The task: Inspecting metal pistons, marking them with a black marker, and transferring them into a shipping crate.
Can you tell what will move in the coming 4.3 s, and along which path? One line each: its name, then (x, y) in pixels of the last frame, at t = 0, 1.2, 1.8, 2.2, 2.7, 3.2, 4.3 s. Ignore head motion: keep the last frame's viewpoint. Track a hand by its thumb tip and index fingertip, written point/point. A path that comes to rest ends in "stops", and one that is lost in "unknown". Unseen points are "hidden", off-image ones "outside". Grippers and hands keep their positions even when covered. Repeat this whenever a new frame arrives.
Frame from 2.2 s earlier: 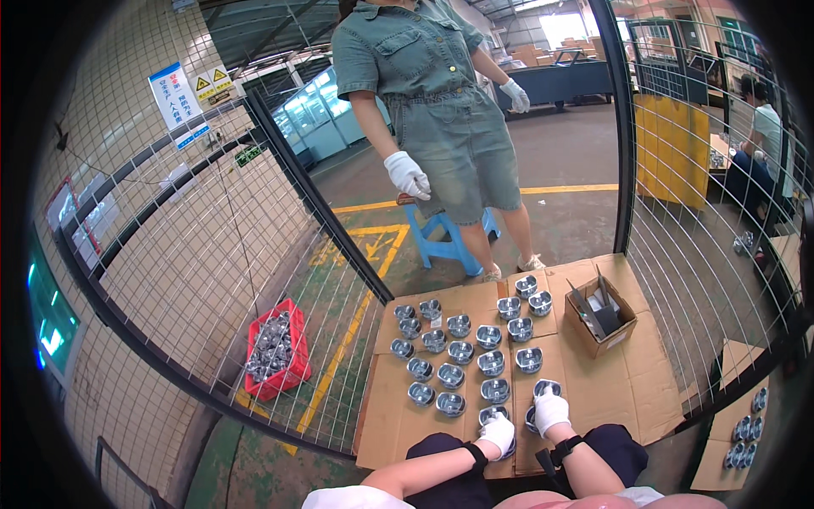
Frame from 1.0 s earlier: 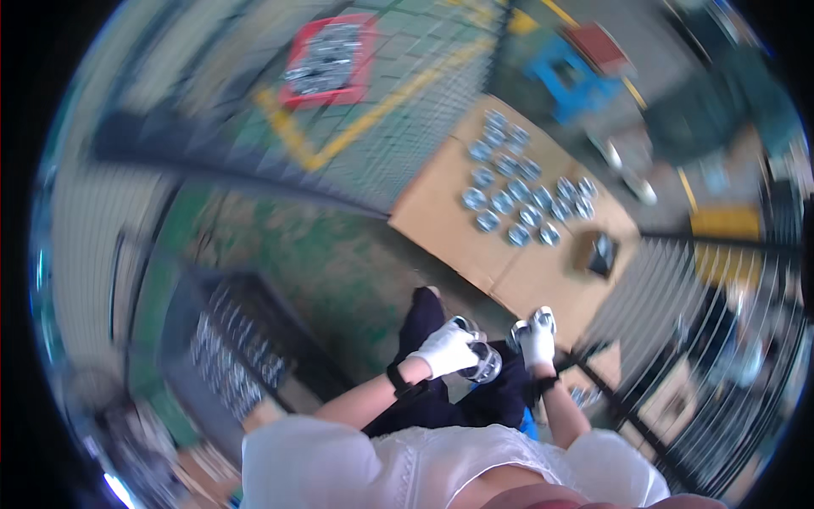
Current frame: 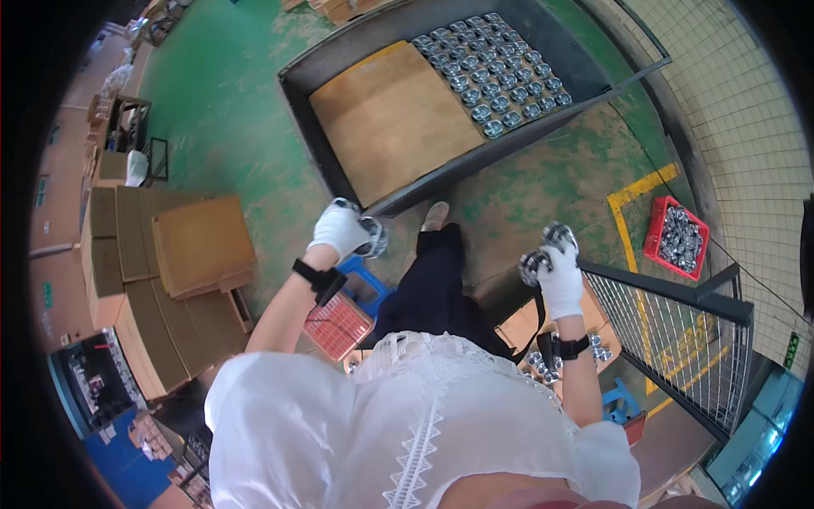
silver metal piston: (343, 211) (367, 197) (360, 174) stops
silver metal piston: (369, 237) hidden hidden hidden hidden hidden (354, 146)
silver metal piston: (558, 241) (387, 181) (378, 174) stops
silver metal piston: (535, 267) hidden hidden hidden hidden hidden (373, 135)
silver metal piston: (559, 347) (559, 347) (559, 347) (559, 347) (559, 347) (553, 343) (393, 184)
silver metal piston: (551, 335) (551, 335) (551, 335) (551, 335) (551, 335) hidden (408, 227)
silver metal piston: (543, 365) (543, 365) (543, 365) (543, 365) (543, 365) (531, 361) (530, 237)
silver metal piston: (534, 356) (534, 356) (534, 356) (534, 356) (534, 356) (524, 351) (505, 261)
left hand: (371, 225)/(358, 222) (374, 191)/(369, 190) (418, 201)/(417, 199) (532, 296)/(534, 289) (549, 341)/(548, 343) (542, 338)/(544, 337) (403, 210)/(402, 207)
right hand: (546, 261)/(545, 248) (381, 183)/(384, 180) (519, 240)/(521, 235) (496, 392)/(500, 392) (523, 372)/(534, 371) (530, 354)/(529, 357) (513, 259)/(513, 245)

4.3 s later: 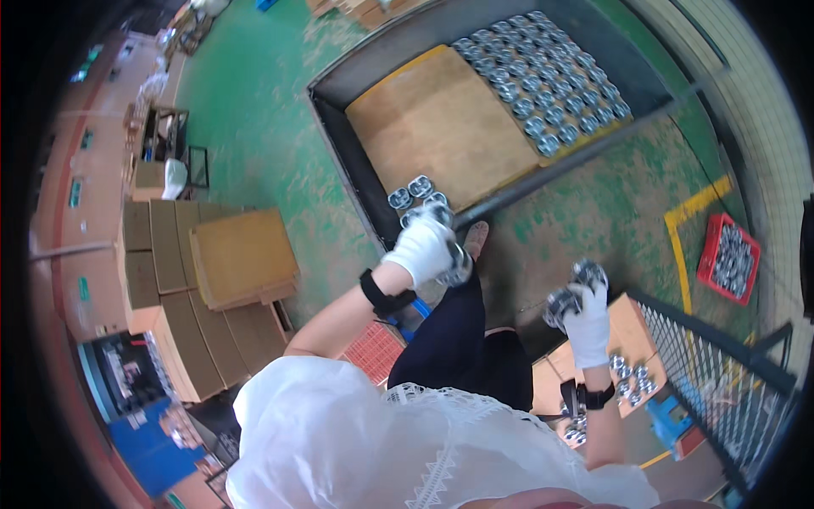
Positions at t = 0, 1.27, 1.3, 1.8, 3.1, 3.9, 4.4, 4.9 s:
silver metal piston: (436, 219) hidden hidden hidden hidden hidden hidden (403, 195)
silver metal piston: (454, 265) (413, 220) stops
silver metal piston: (589, 276) (422, 185) stops
silver metal piston: (561, 307) (436, 201) stops
silver metal piston: (626, 371) (626, 371) (626, 371) (626, 371) (626, 371) (614, 339) (550, 329) (377, 211)
silver metal piston: (618, 361) (618, 361) (618, 361) (618, 361) (615, 351) (585, 337) (538, 351) (415, 242)
silver metal piston: (616, 404) (616, 404) (616, 404) (616, 404) (616, 404) (598, 389) (568, 413) (568, 221)
silver metal piston: (609, 394) (609, 394) (609, 394) (609, 394) (598, 385) (580, 378) (551, 407) (550, 256)
left hand: (448, 248)/(448, 244) (409, 183)/(412, 176) (414, 191)/(418, 184) (545, 363)/(549, 361) (616, 352)/(617, 355) (588, 340)/(595, 332) (540, 344)/(535, 337) (407, 236)/(404, 230)
right hand: (570, 304)/(571, 289) (447, 168)/(448, 159) (470, 182)/(473, 169) (545, 415)/(551, 416) (595, 384)/(595, 385) (583, 377)/(586, 378) (557, 402)/(558, 403) (561, 248)/(556, 232)

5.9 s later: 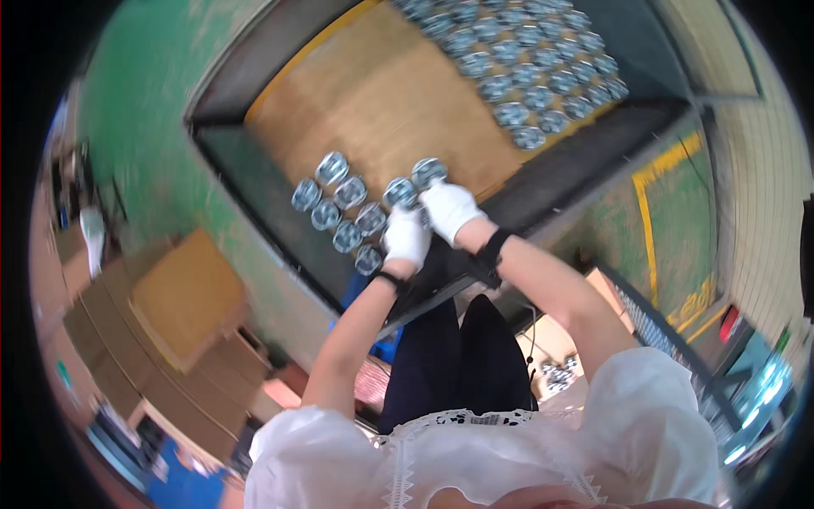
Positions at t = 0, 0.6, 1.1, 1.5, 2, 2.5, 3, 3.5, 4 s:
silver metal piston: (401, 193) hidden hidden hidden hidden hidden hidden (384, 177) (384, 177)
silver metal piston: (609, 320) (609, 320) (609, 320) (609, 320) (610, 315) (595, 307) (567, 347) (426, 345) (348, 148)
silver metal piston: (595, 336) (595, 336) (595, 336) (593, 333) (603, 311) (584, 308) (544, 364) (450, 372) hidden
silver metal piston: (559, 369) (559, 369) (559, 369) (559, 369) (561, 368) (553, 370) (536, 390) (575, 348) (411, 117)
silver metal piston: (549, 364) (549, 364) (549, 364) (544, 357) (548, 359) (541, 361) (517, 388) (549, 370) (422, 156)
left hand: (422, 220)/(420, 210) (579, 348)/(588, 338) (590, 341)/(590, 338) (592, 329)/(594, 335) (604, 313)/(605, 314) (583, 310)/(589, 308) (548, 361)/(550, 354) (447, 372)/(448, 352) (372, 171)/(366, 157)
right hand: (427, 201)/(428, 196) (547, 388)/(548, 381) (532, 385)/(538, 384) (543, 357)/(545, 356) (543, 362)/(548, 360) (550, 367)/(536, 359) (523, 383)/(526, 380) (558, 365)/(559, 354) (422, 139)/(417, 131)

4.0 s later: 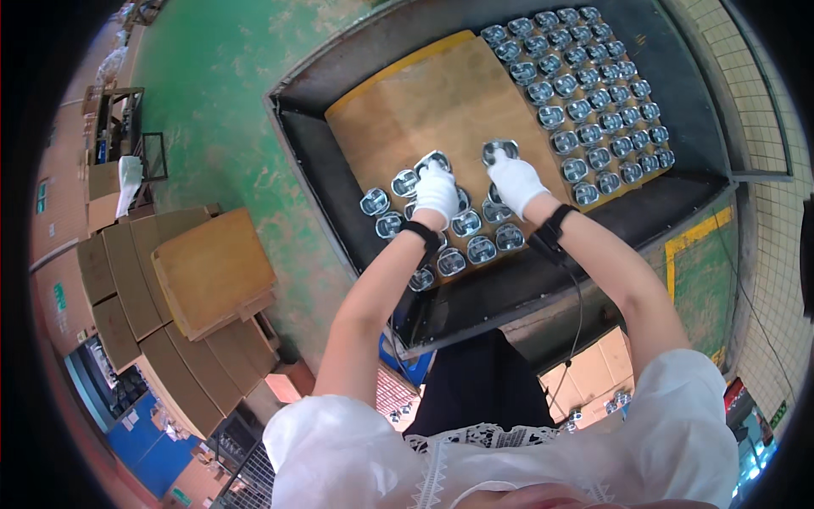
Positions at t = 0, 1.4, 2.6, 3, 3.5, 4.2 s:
silver metal piston: (627, 394) (627, 394) (627, 394) (626, 392) (645, 373) (603, 360)
silver metal piston: (620, 393) (620, 393) (620, 393) (618, 390) (635, 370) (581, 369)
silver metal piston: (569, 423) (569, 423) (568, 423) (562, 420) (568, 394) (536, 454)
silver metal piston: (575, 412) (575, 412) (566, 415) (561, 410) (567, 381) (535, 443)
left hand: (451, 194)/(447, 179) (570, 435)/(575, 430) (624, 381)/(625, 384) (621, 389)/(618, 393) (618, 380)/(621, 376) (585, 372)/(591, 360)
right hand: (504, 176)/(500, 168) (536, 447)/(538, 442) (566, 416)/(565, 415) (560, 412)/(558, 411) (552, 392)/(553, 390) (535, 443)/(532, 443)

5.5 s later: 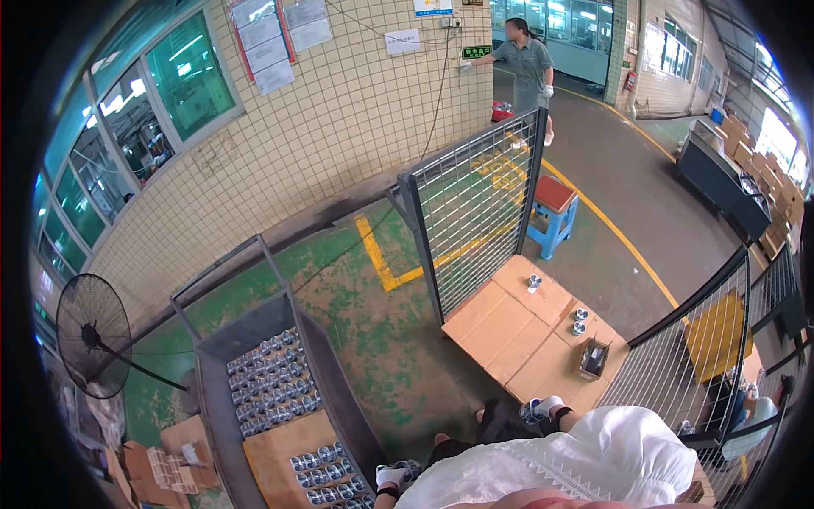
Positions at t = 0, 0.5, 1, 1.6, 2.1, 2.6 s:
silver metal piston: (407, 472) hidden hidden hidden (423, 448) (372, 495)
silver metal piston: (532, 411) hidden hidden hidden hidden (381, 367)
left hand: (404, 469)/(397, 472) (395, 458)/(385, 461) (383, 443)/(370, 441) (380, 425)/(369, 413) (417, 470)/(406, 477) (365, 499)/(363, 502)
right hand: (533, 411)/(540, 412) (521, 389)/(523, 395) (496, 362)/(494, 369) (505, 346)/(500, 352) (517, 358)/(519, 362) (378, 360)/(369, 359)

